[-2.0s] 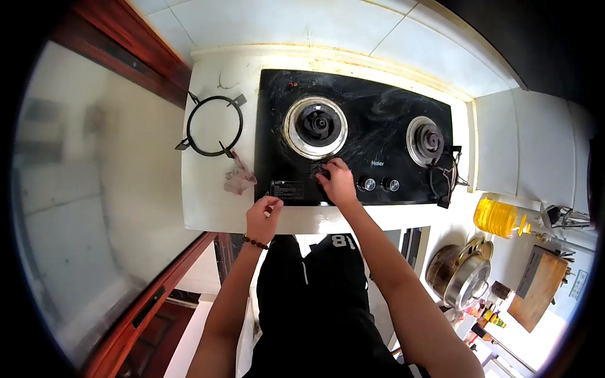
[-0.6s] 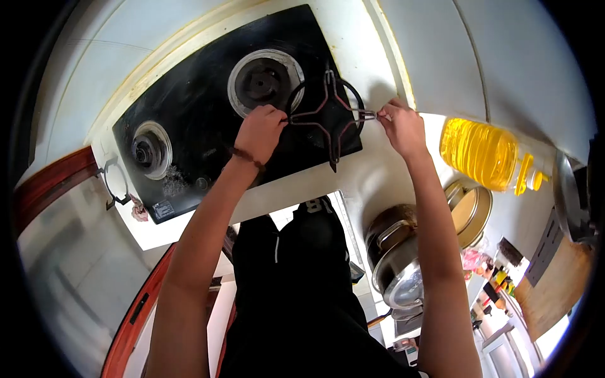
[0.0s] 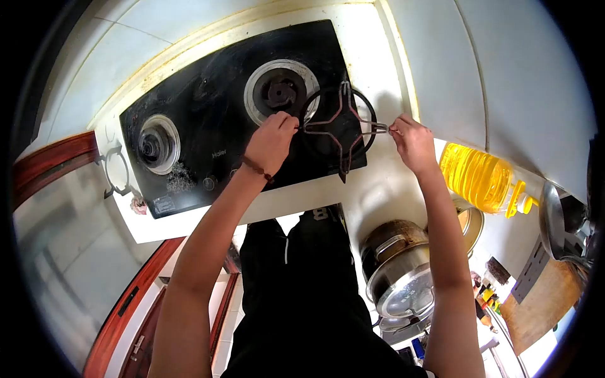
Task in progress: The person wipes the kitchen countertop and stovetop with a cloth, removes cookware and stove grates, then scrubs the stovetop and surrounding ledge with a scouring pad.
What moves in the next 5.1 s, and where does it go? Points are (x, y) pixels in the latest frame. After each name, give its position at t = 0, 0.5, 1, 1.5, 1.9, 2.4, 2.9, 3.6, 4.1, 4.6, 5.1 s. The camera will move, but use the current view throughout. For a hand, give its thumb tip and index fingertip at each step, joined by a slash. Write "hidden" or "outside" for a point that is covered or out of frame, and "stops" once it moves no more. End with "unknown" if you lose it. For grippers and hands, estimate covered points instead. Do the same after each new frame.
stove grate with star-shaped wire support: (343, 127) (310, 102) (281, 90) stops
steel wool scouring pad: (181, 179) (181, 179) (181, 179) (181, 179) (181, 179) (181, 179) (180, 185) (179, 100) (135, 145) (172, 192) (220, 145)
left hand: (294, 132)/(295, 125) (253, 111)/(253, 106) (231, 104)/(230, 101) (232, 107)/(230, 100) (207, 144)/(200, 135) (161, 207)/(144, 197) (157, 216)/(147, 204) (151, 206)/(143, 194) (143, 213)/(136, 205) (155, 224)/(150, 215) (171, 218)/(168, 208)
right hand: (395, 131)/(396, 129) (375, 101)/(376, 101) (337, 81)/(336, 78) (334, 85)/(332, 80) (262, 139)/(262, 124) (209, 199)/(203, 180) (177, 215)/(165, 195) (160, 127)/(164, 111) (132, 167)/(128, 153) (164, 221)/(160, 199) (192, 174)/(206, 151)

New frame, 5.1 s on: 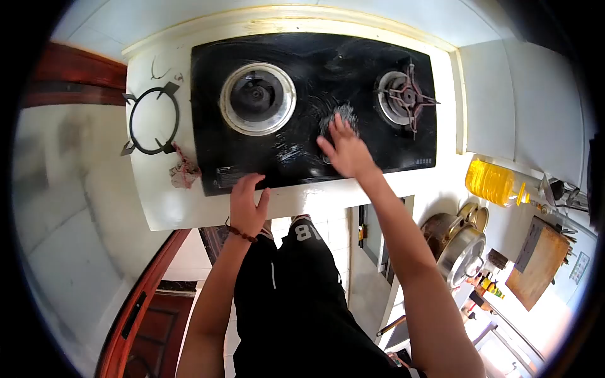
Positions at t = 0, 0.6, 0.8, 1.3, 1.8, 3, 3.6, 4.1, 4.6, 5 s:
steel wool scouring pad: (339, 121) (349, 172) (397, 165) (411, 153) (419, 147) (397, 159) (314, 141) (274, 173) (217, 152) (230, 173)
left hand: (268, 191)/(263, 177) (306, 188)/(301, 175) (308, 193)/(304, 180) (328, 198)/(324, 185) (345, 203)/(340, 191) (333, 208)/(326, 198) (286, 219)/(279, 210) (221, 208)/(216, 196) (183, 199)/(175, 180) (180, 191)/(174, 171)
right hand: (319, 140)/(333, 122) (329, 193)/(350, 169) (376, 180)/(397, 166) (400, 162)/(411, 150) (409, 158)/(418, 145) (386, 176)/(394, 157) (298, 165)/(305, 145) (251, 199)/(266, 173) (203, 179)/(207, 154) (215, 201)/(217, 176)

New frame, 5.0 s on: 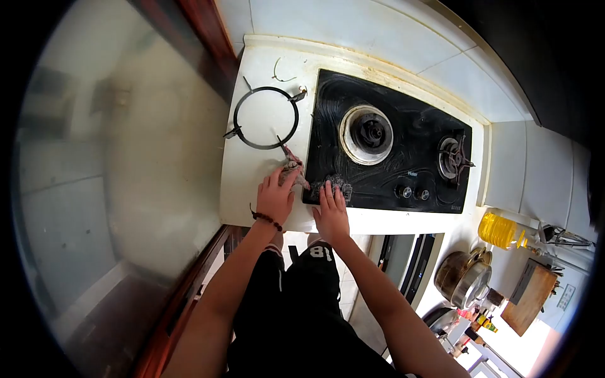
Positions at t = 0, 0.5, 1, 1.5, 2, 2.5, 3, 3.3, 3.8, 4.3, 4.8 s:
steel wool scouring pad: (333, 188) (332, 176) (322, 120) (320, 175) (379, 174) (467, 106) (454, 110) (456, 111) (462, 112) (452, 107) (436, 100)
pinkish-grey cloth: (292, 170) (279, 183) (275, 185) (263, 185) (270, 183) (270, 189) stops
left hand: (290, 192)/(293, 171) (274, 196)/(273, 186) (265, 196)/(263, 189) (256, 192)/(253, 184) (320, 193)/(316, 179) (420, 149)/(419, 138) (443, 136)/(443, 127) (446, 136)/(445, 129) (435, 123)/(433, 117) (432, 119)/(430, 113) (425, 117)/(422, 111)
right hand: (315, 209)/(324, 188) (322, 196)/(324, 177) (327, 136)/(325, 120) (325, 185)/(325, 172) (380, 168)/(387, 162) (469, 113)/(471, 106) (456, 112)/(462, 112) (457, 116)/(461, 115) (463, 115)/(462, 113) (451, 110)/(452, 110) (440, 107)/(439, 108)

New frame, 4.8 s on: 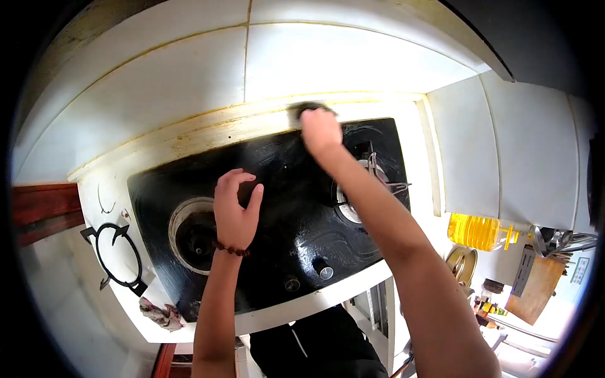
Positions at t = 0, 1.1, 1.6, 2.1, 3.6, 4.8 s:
steel wool scouring pad: (309, 112) (205, 139) (187, 143) (167, 150) (182, 141) (255, 123)
left hand: (259, 188)/(251, 179) (177, 197)/(168, 187) (169, 198)/(164, 187) (157, 205)/(154, 191) (144, 232)/(139, 222) (176, 263)/(164, 256)
right hand: (318, 123)/(318, 123) (211, 153)/(215, 150) (190, 159)/(193, 158) (173, 164)/(175, 163) (186, 150)/(188, 149) (260, 133)/(266, 127)

